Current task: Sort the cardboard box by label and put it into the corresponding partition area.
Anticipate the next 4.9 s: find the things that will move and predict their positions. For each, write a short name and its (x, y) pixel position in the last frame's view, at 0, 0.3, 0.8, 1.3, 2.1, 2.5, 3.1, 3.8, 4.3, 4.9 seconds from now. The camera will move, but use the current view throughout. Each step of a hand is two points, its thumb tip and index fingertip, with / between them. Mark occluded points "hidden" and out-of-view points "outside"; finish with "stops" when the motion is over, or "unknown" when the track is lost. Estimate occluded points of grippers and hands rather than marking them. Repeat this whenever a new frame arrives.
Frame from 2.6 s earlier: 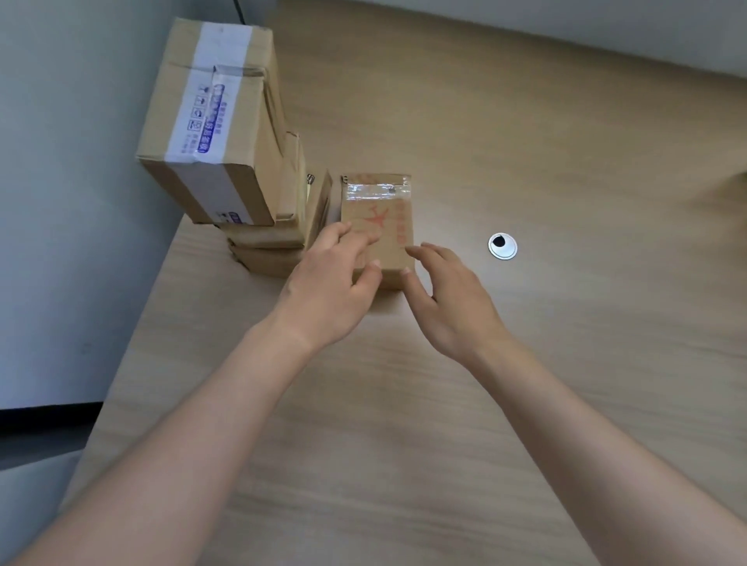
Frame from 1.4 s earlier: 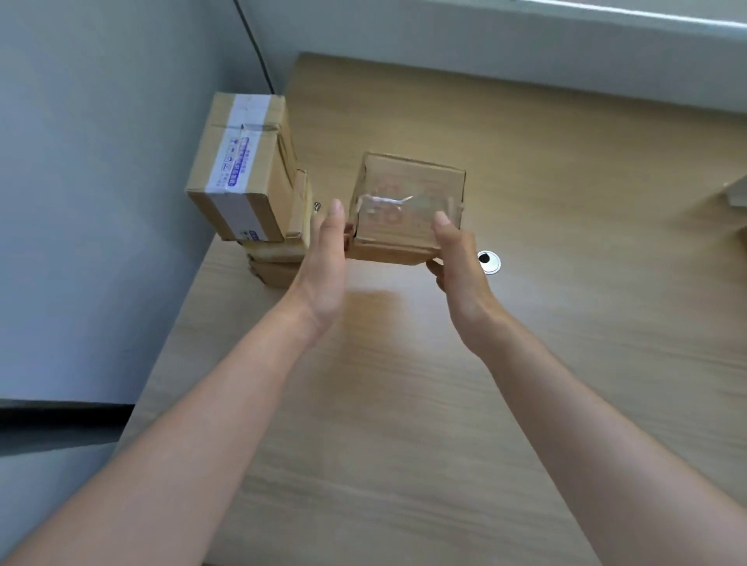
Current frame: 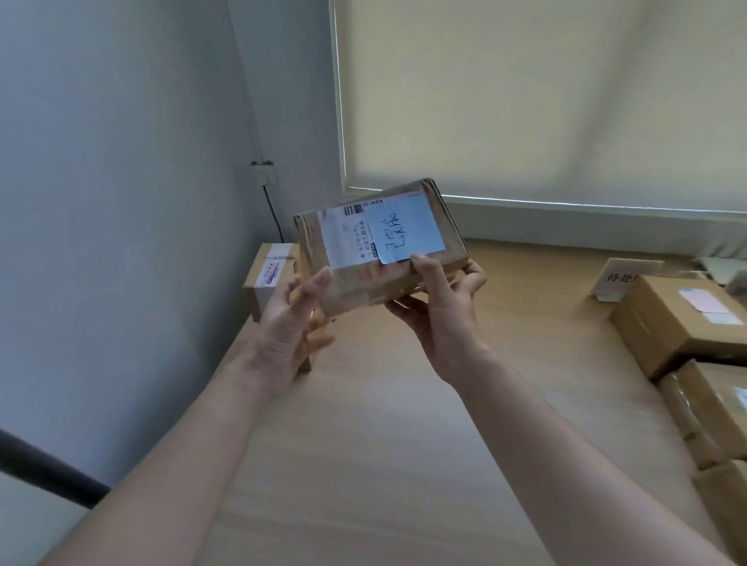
small cardboard box with blue note: (379, 245) (379, 285) outside hidden outside outside outside outside outside outside
left hand: (337, 275)/(324, 269) (362, 316)/(352, 284) (705, 495)/(558, 327) outside outside outside outside outside outside outside
right hand: (409, 257)/(442, 257) (419, 317)/(463, 322) outside unknown

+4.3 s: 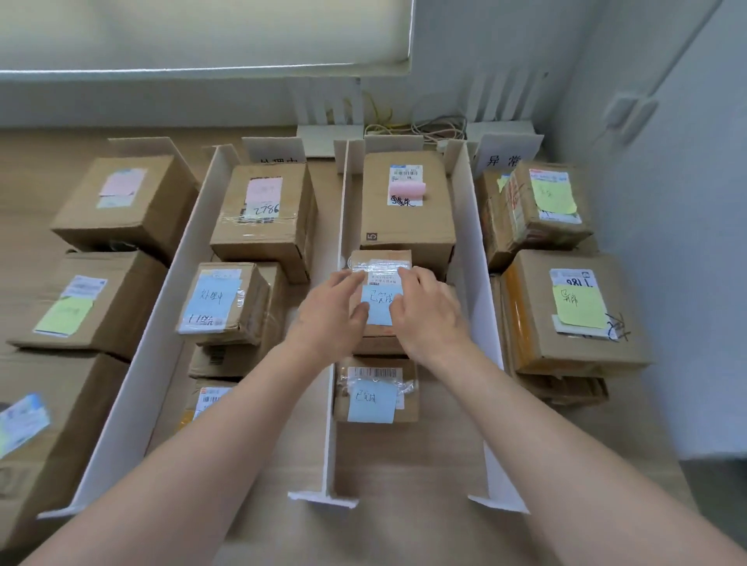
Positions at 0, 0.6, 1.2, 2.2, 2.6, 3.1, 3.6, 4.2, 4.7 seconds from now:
left hand: (364, 300)/(362, 267) (165, 196)/(155, 144) unknown
right hand: (401, 294)/(403, 269) (218, 189)/(237, 144) unknown

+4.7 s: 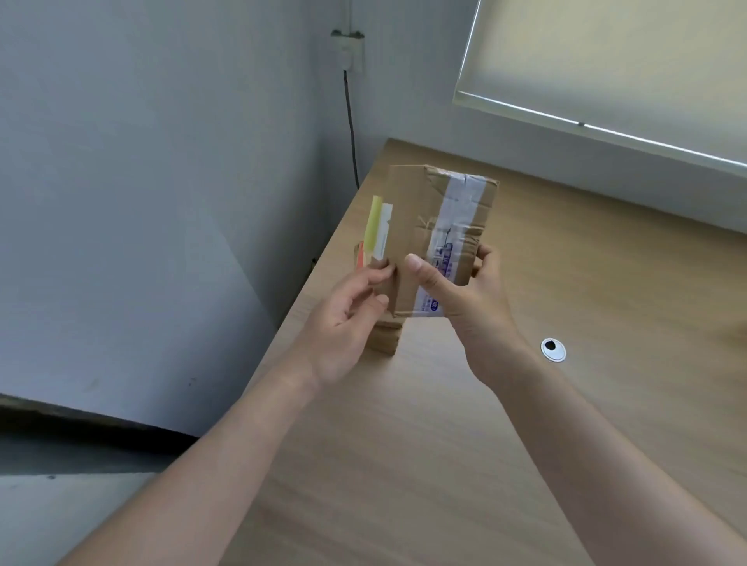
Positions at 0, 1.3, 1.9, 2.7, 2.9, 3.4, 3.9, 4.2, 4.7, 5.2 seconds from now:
cardboard box with white and purple tape: (430, 242) (578, 262) (698, 377) outside hidden hidden outside outside outside outside
left hand: (380, 295)/(394, 270) (507, 376)/(510, 277) (734, 517)/outside unknown
right hand: (408, 262)/(449, 245) outside outside unknown

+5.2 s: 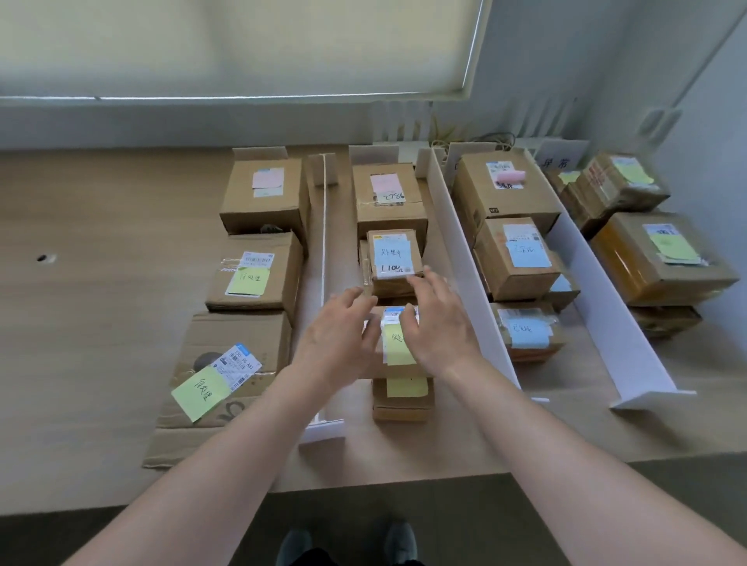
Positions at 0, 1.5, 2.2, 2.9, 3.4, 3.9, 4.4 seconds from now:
left hand: (375, 315)/(374, 296) outside outside outside outside outside outside
right hand: (409, 306)/(411, 275) outside outside outside outside outside outside

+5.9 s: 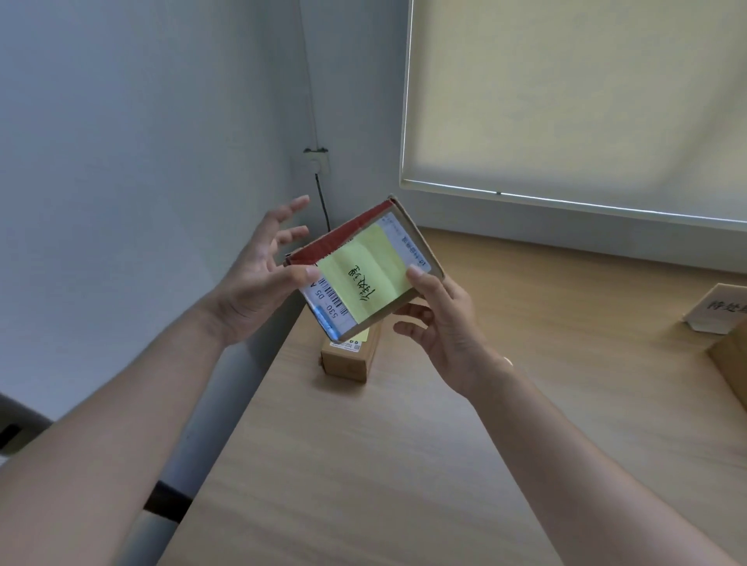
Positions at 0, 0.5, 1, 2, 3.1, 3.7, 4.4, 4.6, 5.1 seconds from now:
cardboard box with red print and green note: (365, 270) (387, 262) (441, 295) outside outside outside outside stops
left hand: (318, 272)/(312, 200) (375, 294)/(362, 264) (434, 301)/(398, 273) outside outside outside outside outside outside
right hand: (410, 271)/(403, 269) (394, 317)/(390, 308) (498, 323)/(492, 311) outside outside outside outside outside outside

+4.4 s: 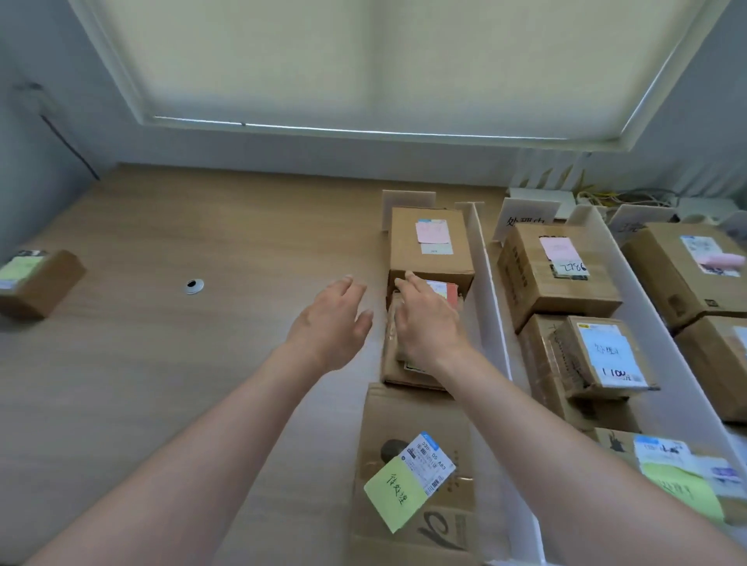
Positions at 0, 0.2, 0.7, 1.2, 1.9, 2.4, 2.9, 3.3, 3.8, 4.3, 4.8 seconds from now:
cardboard box with scribbled label and green note: (35, 282) (35, 282) (35, 282) (35, 282) (35, 282) (35, 282) (36, 271) (2, 246) outside outside outside
left hand: (368, 308)/(361, 282) (293, 299)/(286, 269) outside outside outside outside outside/(6, 270) outside outside outside outside
right hand: (402, 303)/(398, 279) (323, 285)/(325, 253) outside outside outside outside (9, 280)/(34, 262) outside outside outside outside

